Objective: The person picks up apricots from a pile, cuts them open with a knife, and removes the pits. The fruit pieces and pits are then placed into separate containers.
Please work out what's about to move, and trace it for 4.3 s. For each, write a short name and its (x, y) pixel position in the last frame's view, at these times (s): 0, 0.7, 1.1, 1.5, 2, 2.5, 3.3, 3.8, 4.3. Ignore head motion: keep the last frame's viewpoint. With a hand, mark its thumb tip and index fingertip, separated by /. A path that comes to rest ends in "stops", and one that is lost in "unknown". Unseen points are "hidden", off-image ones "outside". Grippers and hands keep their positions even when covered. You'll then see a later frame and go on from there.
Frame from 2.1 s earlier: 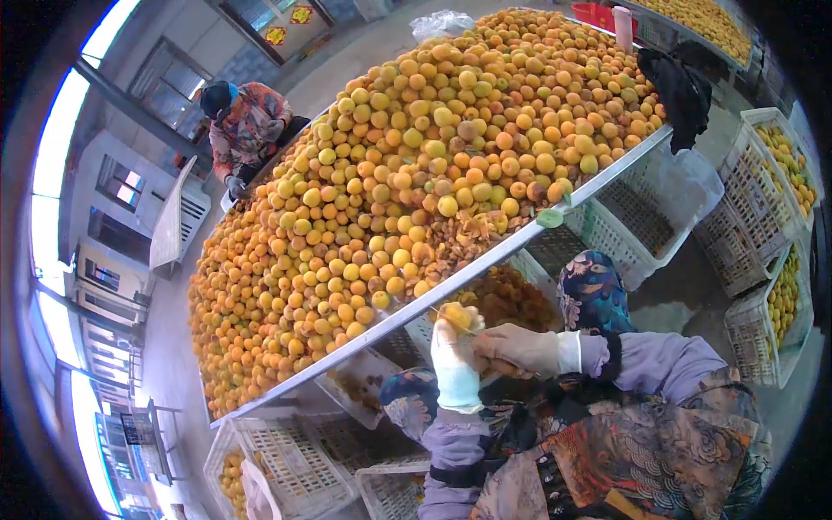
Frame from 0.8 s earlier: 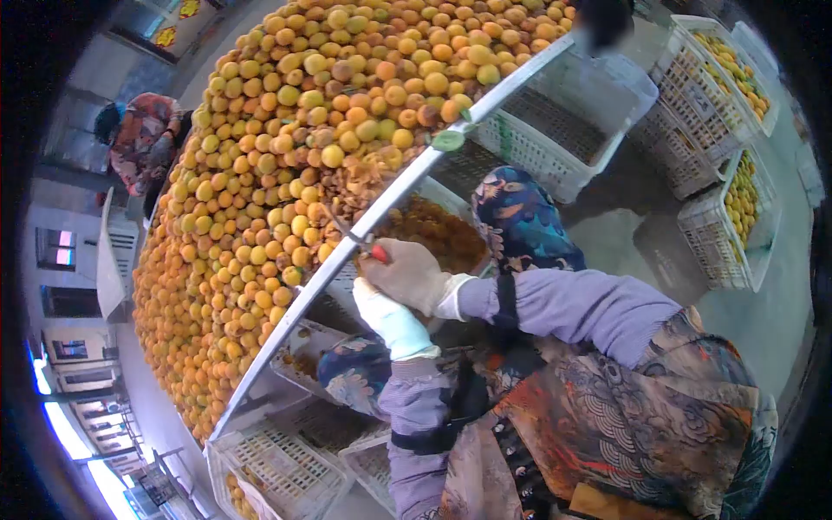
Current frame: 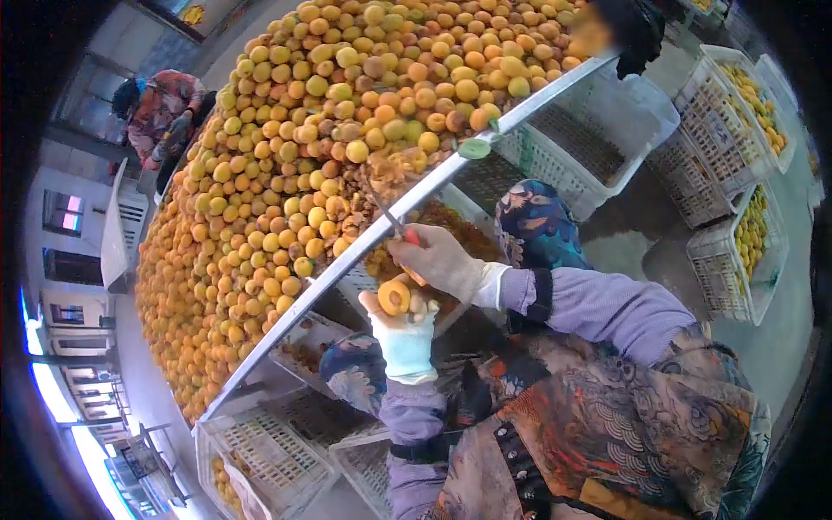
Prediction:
red-handled curved pitting knife: (406, 233) (395, 221) (394, 212) (401, 249) (443, 213) (427, 215) (437, 216) (440, 206) (423, 219)
cut-open apricot: (394, 298) (387, 304) (422, 311) (446, 312) (456, 308) (461, 310) (458, 307) (450, 297) (432, 304)
left hand: (381, 296)/(397, 283) (353, 299)/(388, 285) (381, 289)/(420, 285) (419, 290)/(452, 288) (419, 280)/(459, 280) (462, 300)/(458, 286) (469, 300)/(454, 290) (443, 299)/(447, 281) (447, 302)/(422, 285)
right hand: (391, 243)/(394, 252) (379, 233)/(378, 234) (373, 231)/(382, 262) (373, 292)/(400, 300) (425, 199)/(446, 228) (406, 230)/(432, 261) (414, 224)/(426, 242) (417, 208)/(430, 234) (394, 224)/(405, 254)

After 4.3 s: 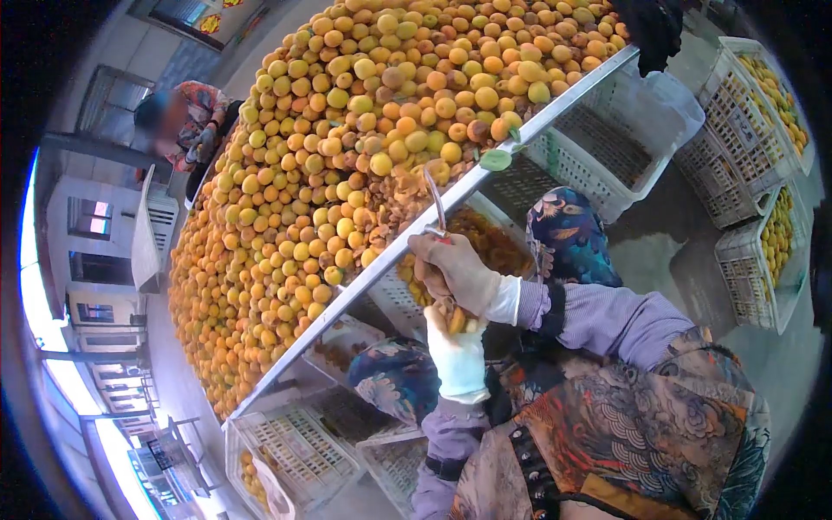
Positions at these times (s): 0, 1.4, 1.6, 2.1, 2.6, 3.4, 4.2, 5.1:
red-handled curved pitting knife: (443, 238) (455, 239) (456, 249) (460, 214) (469, 147) (462, 158) (459, 167) (451, 176)
cut-open apricot: (454, 317) (451, 328) (458, 336) (445, 322) hidden hidden hidden hidden
left hand: (469, 315)/(444, 299) (474, 325)/(441, 307) (480, 333)/(447, 314) (461, 319)/(449, 305) (349, 227)/(360, 217) (355, 206)/(357, 206) (352, 192)/(342, 186) (333, 258)/(313, 249)
right hand: (415, 243)/(426, 271) (429, 241)/(440, 262) (435, 252)/(448, 270) (429, 217)/(436, 247) (443, 151)/(451, 162) (438, 164)/(453, 182) (435, 174)/(447, 195) (429, 186)/(443, 206)

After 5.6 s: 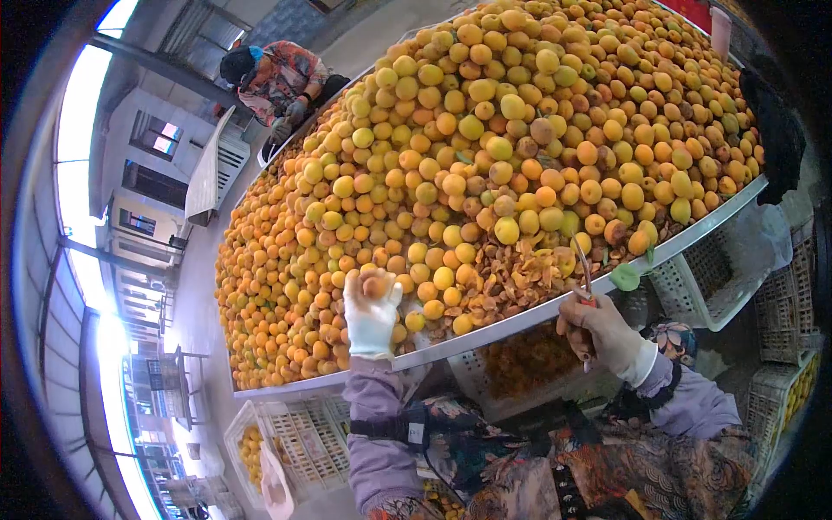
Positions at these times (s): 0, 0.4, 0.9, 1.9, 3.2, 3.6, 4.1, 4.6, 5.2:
red-handled curved pitting knife: (588, 300) (599, 292) (592, 298) (587, 297) (546, 313) (520, 298) (528, 299) (527, 303) (535, 301)
brown-blemished orange apricot: (376, 285) (386, 245) hidden hidden hidden hidden hidden hidden hidden
left hand: (374, 284)/(367, 270) (386, 244)/(382, 239) (453, 269)/(446, 250) (406, 229)/(403, 211) (352, 369)/(336, 353) (397, 278)/(376, 259) (372, 295)/(363, 288) (383, 285)/(368, 283) (387, 284)/(367, 274)
right hand: (563, 307)/(566, 320) (576, 298)/(581, 314) (568, 303)/(568, 312) (566, 303)/(568, 315) (526, 319)/(530, 327) (499, 311)/(504, 320) (508, 309)/(515, 319) stops

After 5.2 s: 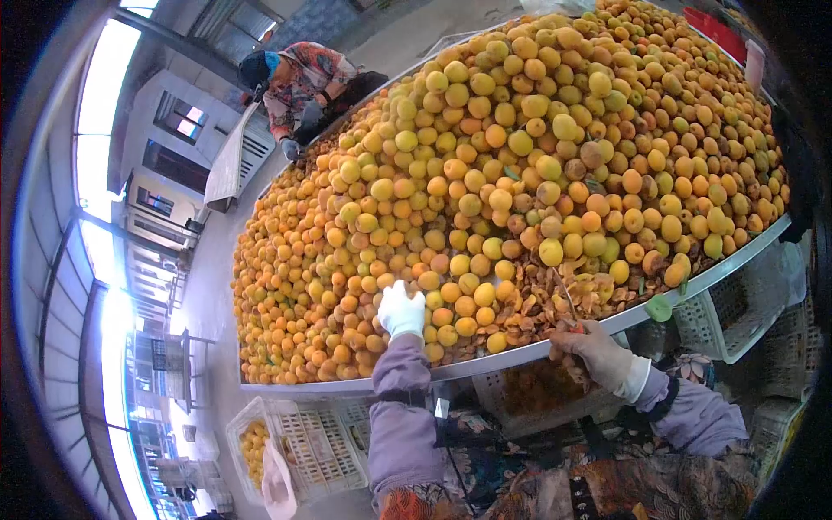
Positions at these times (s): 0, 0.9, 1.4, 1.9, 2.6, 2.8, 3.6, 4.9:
brownish apricot: hidden hidden hidden (414, 266) (396, 260) (411, 251) hidden hidden
left hand: (419, 294)/(399, 282) (377, 278)/(382, 266) (420, 252)/(413, 231) (420, 276)/(413, 256) (403, 266)/(396, 251) (415, 256)/(404, 241) (423, 271)/(421, 264) (432, 275)/(427, 264)

